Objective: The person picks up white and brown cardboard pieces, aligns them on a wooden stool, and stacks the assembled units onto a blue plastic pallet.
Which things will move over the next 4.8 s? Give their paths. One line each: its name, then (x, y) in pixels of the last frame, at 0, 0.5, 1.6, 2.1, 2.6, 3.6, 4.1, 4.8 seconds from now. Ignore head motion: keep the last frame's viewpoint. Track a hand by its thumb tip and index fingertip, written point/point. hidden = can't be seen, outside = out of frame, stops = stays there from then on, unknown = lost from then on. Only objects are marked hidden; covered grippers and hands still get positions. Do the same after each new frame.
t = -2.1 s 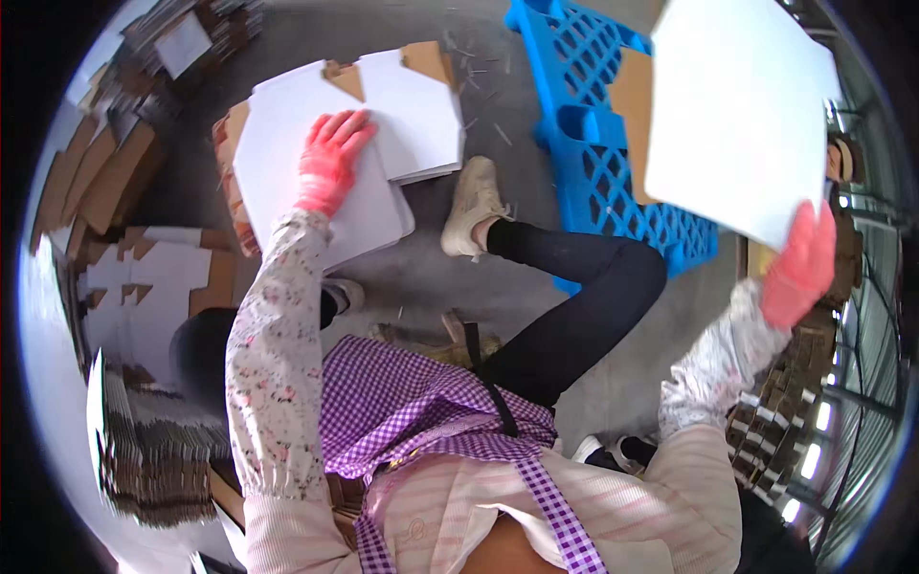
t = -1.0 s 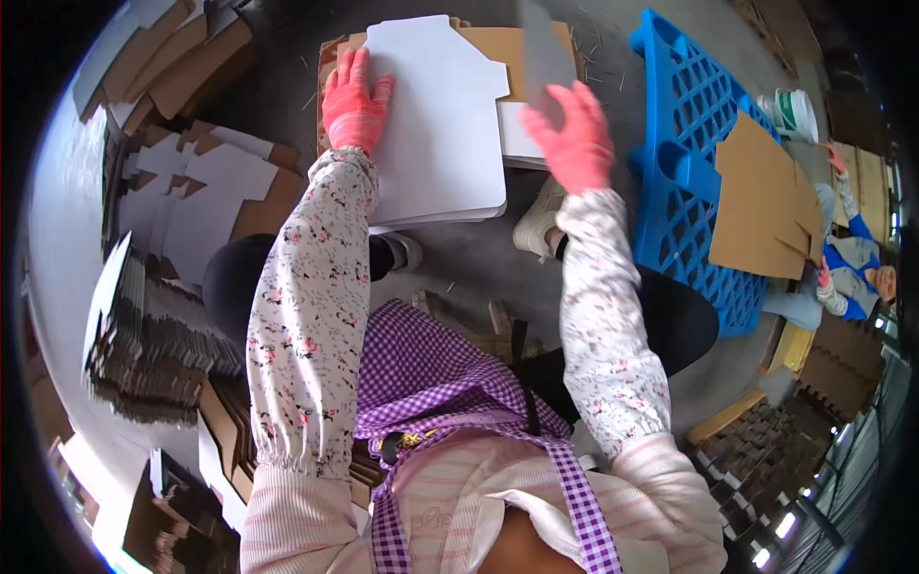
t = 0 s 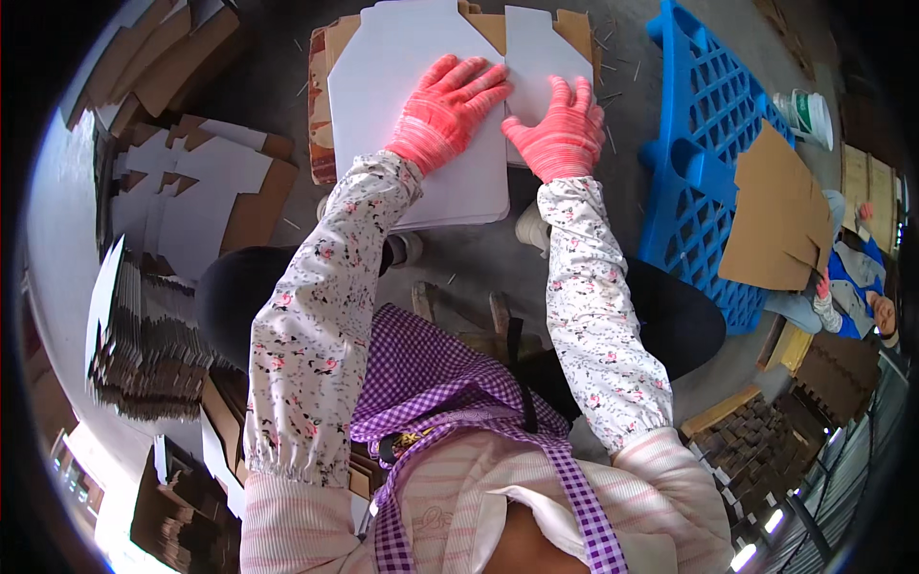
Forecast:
white and brown die-cut cardboard blank: (775, 210) (775, 210) (775, 210) (833, 224) (422, 128) (452, 114) stops
left hand: (482, 107)/(510, 82) (481, 97)/(506, 77) (473, 95)/(497, 76) (473, 87)/(496, 68) (379, 52)/(387, 46) (380, 70)/(332, 52) (465, 100)/(490, 78) (478, 108)/(501, 83)
right hand: (512, 121)/(561, 78) (550, 97)/(589, 71) (638, 114)/(673, 97) (818, 261)/(825, 258) (564, 171)/(592, 132) (499, 135)/(540, 83) (496, 137)/(540, 82) (511, 131)/(554, 79)

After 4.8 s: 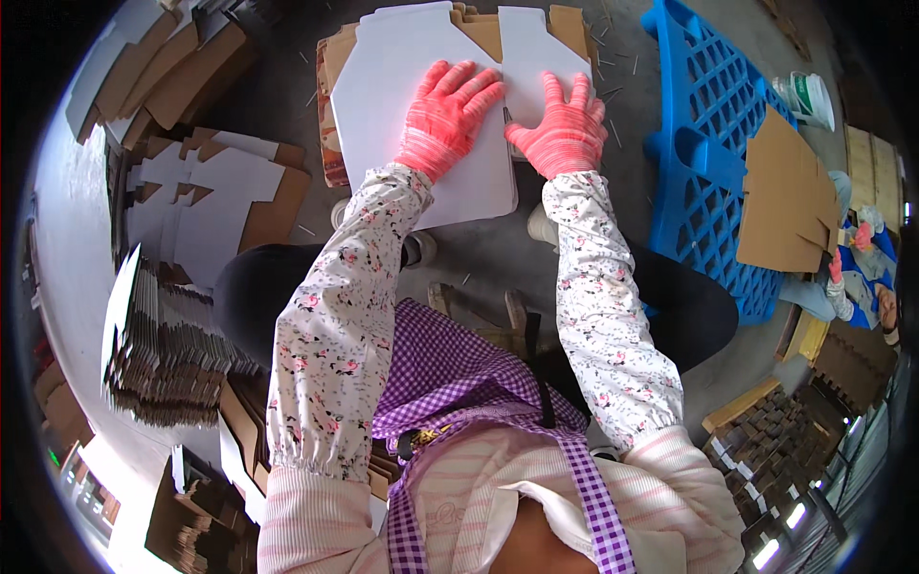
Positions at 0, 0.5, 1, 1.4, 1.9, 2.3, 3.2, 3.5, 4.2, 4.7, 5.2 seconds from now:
white and brown die-cut cardboard blank: (787, 195) (787, 195) (787, 195) (787, 195) (787, 195) (787, 195) (459, 99) (447, 103) (460, 99) (459, 100) (454, 104)
right hand: (517, 129)/(555, 75) (516, 131)/(550, 77) (584, 69)/(589, 77) (576, 80)/(588, 86) (574, 95)/(589, 97) (722, 195)/(767, 191) (545, 151)/(566, 115) (595, 123)/(620, 102) (567, 89)/(600, 54) (576, 88)/(592, 59) (511, 166)/(504, 132)

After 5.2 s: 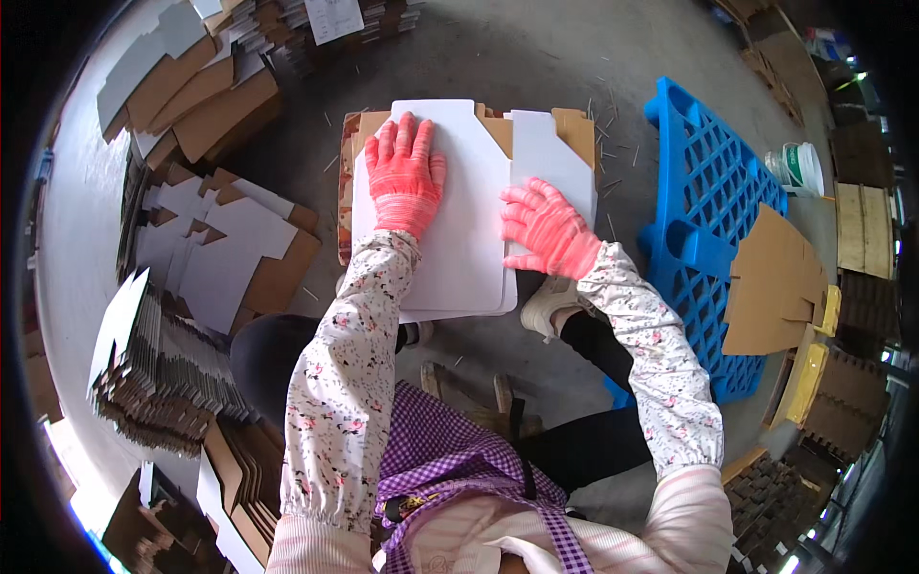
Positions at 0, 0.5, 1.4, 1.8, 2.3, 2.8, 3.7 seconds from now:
left hand: (442, 154)/(431, 123) (450, 164)/(459, 132) (487, 214)/(512, 193) (487, 204)/(510, 188) (485, 185)/(517, 171) (487, 150)/(513, 133) (491, 193)/(515, 182)
right hand: (513, 264)/(511, 230) (570, 203)/(607, 179) (589, 186)/(594, 192) (582, 177)/(593, 187) (590, 190)/(592, 187) (589, 198)/(591, 193) (585, 185)/(590, 197)

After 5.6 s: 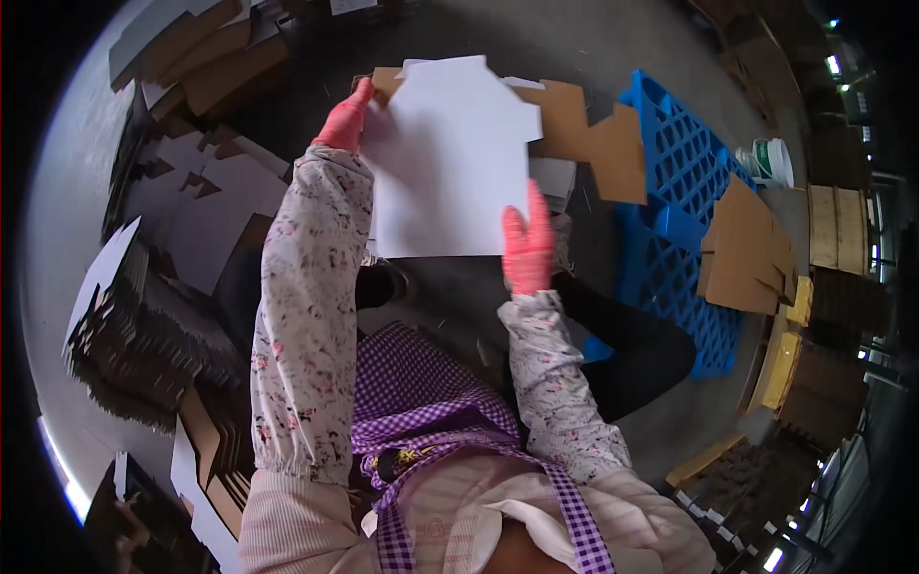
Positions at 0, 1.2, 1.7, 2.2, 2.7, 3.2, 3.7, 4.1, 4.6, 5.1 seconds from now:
white and brown die-cut cardboard blank: (747, 250) (747, 250) (747, 250) (783, 242) (530, 145) (456, 147) stops
white and brown die-cut cardboard blank: hidden hidden hidden (751, 249) (751, 249) (751, 249) (751, 249) (751, 249) (751, 249) (815, 234)
left hand: (382, 83)/(388, 88) (402, 111)/(393, 89) (463, 159)/(492, 143) (463, 156)/(491, 142) (457, 123)/(461, 108) (403, 109)/(356, 92) (406, 112)/(359, 95) (461, 140)/(485, 115) (470, 146)/(496, 130) (470, 142)/(495, 127)
right hand: (514, 211)/(536, 182) (495, 190)/(527, 146) (640, 200)/(673, 184) (787, 283)/(791, 281) (593, 211)/(614, 184) (624, 171)/(652, 168) (502, 165)/(548, 132) (500, 168)/(542, 134) (701, 260)/(735, 256) (845, 310)/(856, 294)

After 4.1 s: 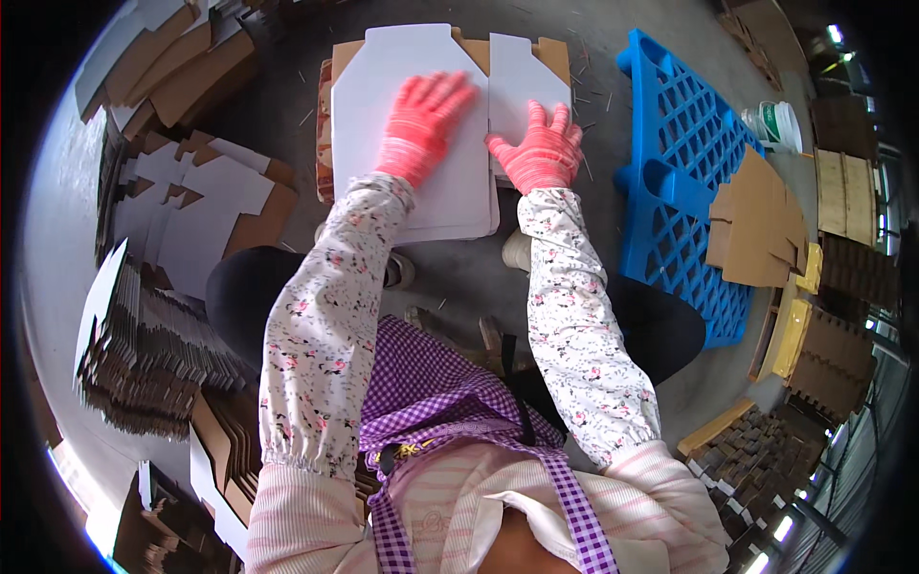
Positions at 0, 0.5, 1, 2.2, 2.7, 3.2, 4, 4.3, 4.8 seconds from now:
white and brown die-cut cardboard blank: (757, 222) (757, 222) (833, 220) (443, 121) (451, 125) (452, 129) (447, 127) stops
left hand: (451, 115)/(474, 87) (461, 121)/(488, 102) (461, 116)/(487, 99) (384, 92)/(336, 76) (378, 74)/(345, 49) (385, 75)/(373, 53) (476, 130)/(498, 110) (473, 132)/(497, 111) (471, 126)/(490, 105)
right hand: (495, 141)/(539, 103) (712, 232)/(748, 229) (861, 304)/(872, 288) (570, 131)/(589, 115) (492, 139)/(534, 101) (498, 143)/(542, 105) (494, 148)/(537, 108) stops

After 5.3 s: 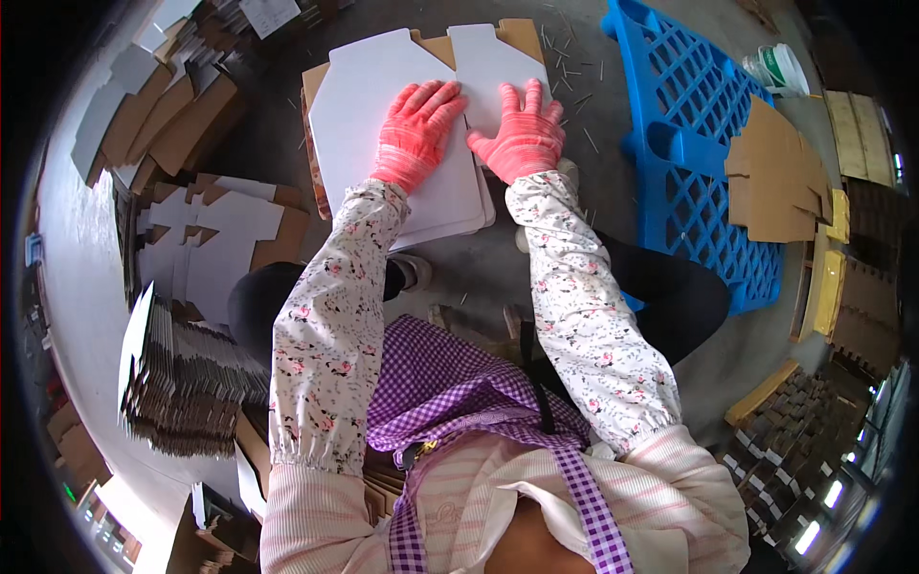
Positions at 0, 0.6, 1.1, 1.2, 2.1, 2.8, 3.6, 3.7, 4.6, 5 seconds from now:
white and brown die-cut cardboard blank: (777, 172) (785, 177) (568, 120) (452, 112) (400, 133) (421, 129) (434, 121) (434, 121) (434, 121) hidden
white and brown die-cut cardboard blank: hidden hidden (782, 174) (782, 174) (782, 174) (782, 174) (782, 174) (782, 174) (823, 129) (421, 116)
left hand: (448, 122)/(465, 99) (433, 121)/(453, 98) (420, 123)/(430, 102) (386, 95)/(386, 81) (359, 113)/(313, 97) (359, 106)/(333, 91) (459, 125)/(477, 98) (446, 132)/(464, 108) (451, 133)/(469, 108) (307, 114)/(305, 108)
right hand: (481, 136)/(518, 87) (748, 207)/(760, 202) (701, 204)/(728, 156) (562, 166)/(584, 123) (583, 75)/(614, 64) (474, 127)/(511, 77) (494, 134)/(527, 85) (503, 147)/(520, 102) (845, 198)/(860, 180) (474, 157)/(496, 107)

